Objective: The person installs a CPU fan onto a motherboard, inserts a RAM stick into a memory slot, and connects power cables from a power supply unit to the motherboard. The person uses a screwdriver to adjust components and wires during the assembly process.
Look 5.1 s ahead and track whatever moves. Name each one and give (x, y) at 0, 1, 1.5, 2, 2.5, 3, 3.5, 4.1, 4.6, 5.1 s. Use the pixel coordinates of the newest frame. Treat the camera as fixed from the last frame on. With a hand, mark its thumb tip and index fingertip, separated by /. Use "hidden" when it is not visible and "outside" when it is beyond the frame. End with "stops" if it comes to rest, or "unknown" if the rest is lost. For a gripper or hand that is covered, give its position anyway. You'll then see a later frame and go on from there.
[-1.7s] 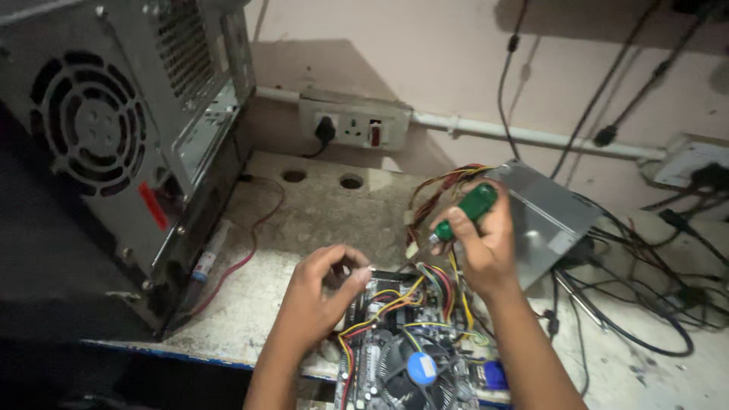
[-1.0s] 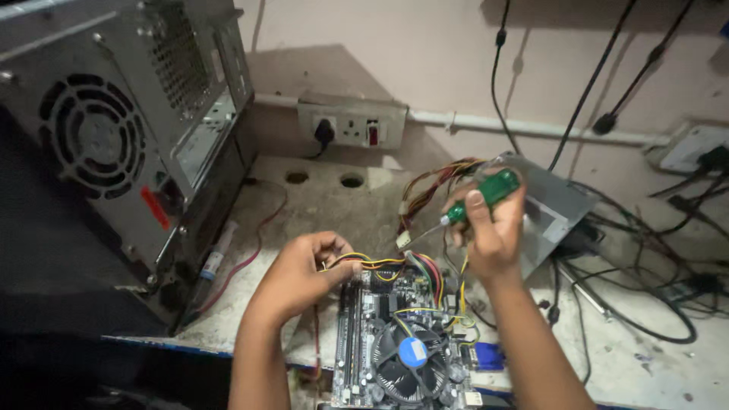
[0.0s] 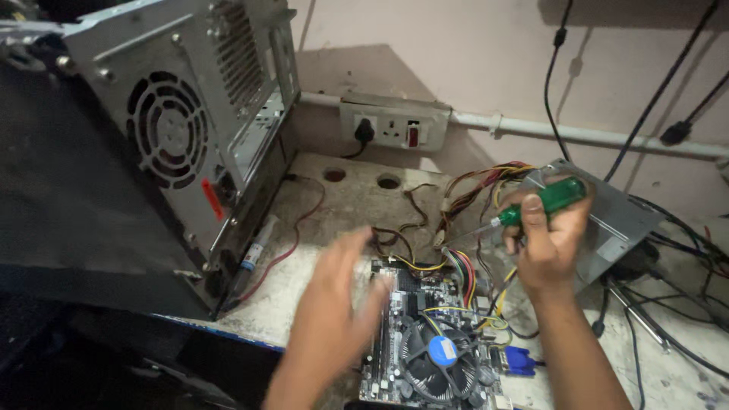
green-handled screwdriver: (522, 212) (502, 251) (517, 207) (524, 202) (501, 208) (501, 214) (506, 210) (512, 211) (515, 213) (522, 214)
right hand: (531, 197)/(550, 185) (514, 243)/(531, 226) (532, 185)/(545, 182) (534, 181)/(541, 173) (500, 195)/(506, 185) (502, 197)/(512, 185) (506, 194)/(518, 181) (511, 195)/(523, 179) (513, 197)/(525, 189) (524, 196)/(531, 185)

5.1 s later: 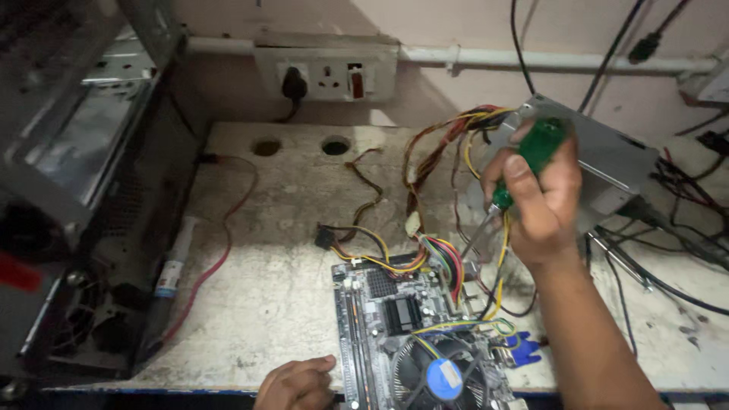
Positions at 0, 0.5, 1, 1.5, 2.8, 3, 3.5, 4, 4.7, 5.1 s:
green-handled screwdriver: (513, 182) (544, 169) (533, 182) (521, 178) (460, 197) (472, 198) (467, 204) (453, 214) (467, 207) (475, 205)
yellow, red and black power cable: (355, 230) (355, 230) (372, 235) (390, 190) (386, 201) stops
left hand: (330, 389)/(321, 387) (327, 385)/(321, 390) (362, 274)/(380, 227) (388, 200)/(387, 189) (395, 189)/(382, 182) (394, 187)/(383, 182) (391, 185)/(381, 178) stops
right hand: (516, 160)/(520, 140) (579, 148)/(578, 130) (558, 167)/(562, 140) (548, 164)/(542, 136) (454, 199)/(461, 171) (468, 197)/(475, 169) (458, 211)/(475, 178) (458, 213)/(469, 182) (462, 201)/(477, 172) (478, 191)/(481, 170)

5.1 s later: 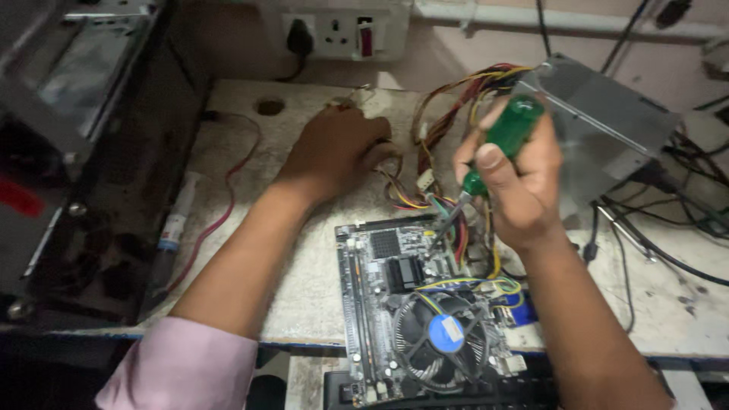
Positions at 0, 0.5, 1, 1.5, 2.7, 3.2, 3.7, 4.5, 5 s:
green-handled screwdriver: (483, 169) (477, 171) (478, 178) (473, 175) (478, 181) (532, 158) (560, 204) outside outside
yellow, red and black power cable: (387, 169) (389, 172) (389, 174) (392, 168) (393, 171) (393, 174) (371, 239) stops
left hand: (396, 152)/(380, 143) (391, 155)/(377, 148) (393, 156)/(380, 150) (398, 154)/(379, 151) (396, 154)/(382, 147) (395, 157)/(383, 150) (372, 171)/(365, 160) (350, 236)/(334, 238) (346, 248)/(328, 244)
right hand: (488, 151)/(493, 131) (468, 162)/(476, 132) (456, 184)/(469, 148) (446, 186)/(462, 151) (454, 188)/(472, 153) (549, 158)/(556, 126) (517, 192)/(569, 183) (704, 318)/outside outside

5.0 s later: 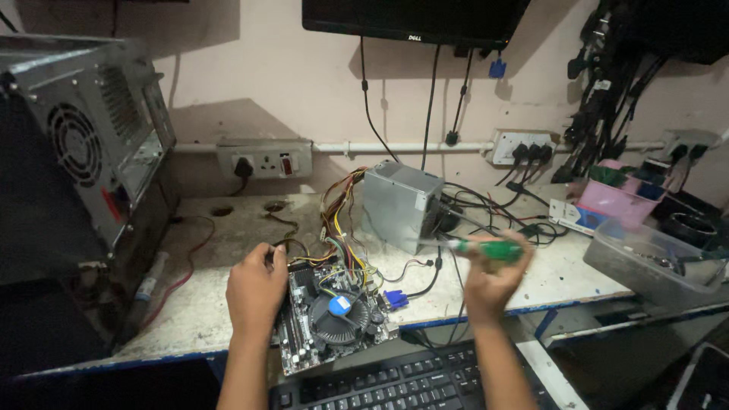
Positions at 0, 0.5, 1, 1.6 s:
green-handled screwdriver: (473, 247) (576, 264) (530, 263) (532, 267)
left hand: (282, 248)/(272, 255) (288, 256)/(276, 259) (287, 264)/(275, 262) (279, 253)/(275, 258)
right hand: (475, 245)/(507, 234) (575, 255)/(605, 260) (542, 259)/(548, 257) (421, 258)/(426, 259)

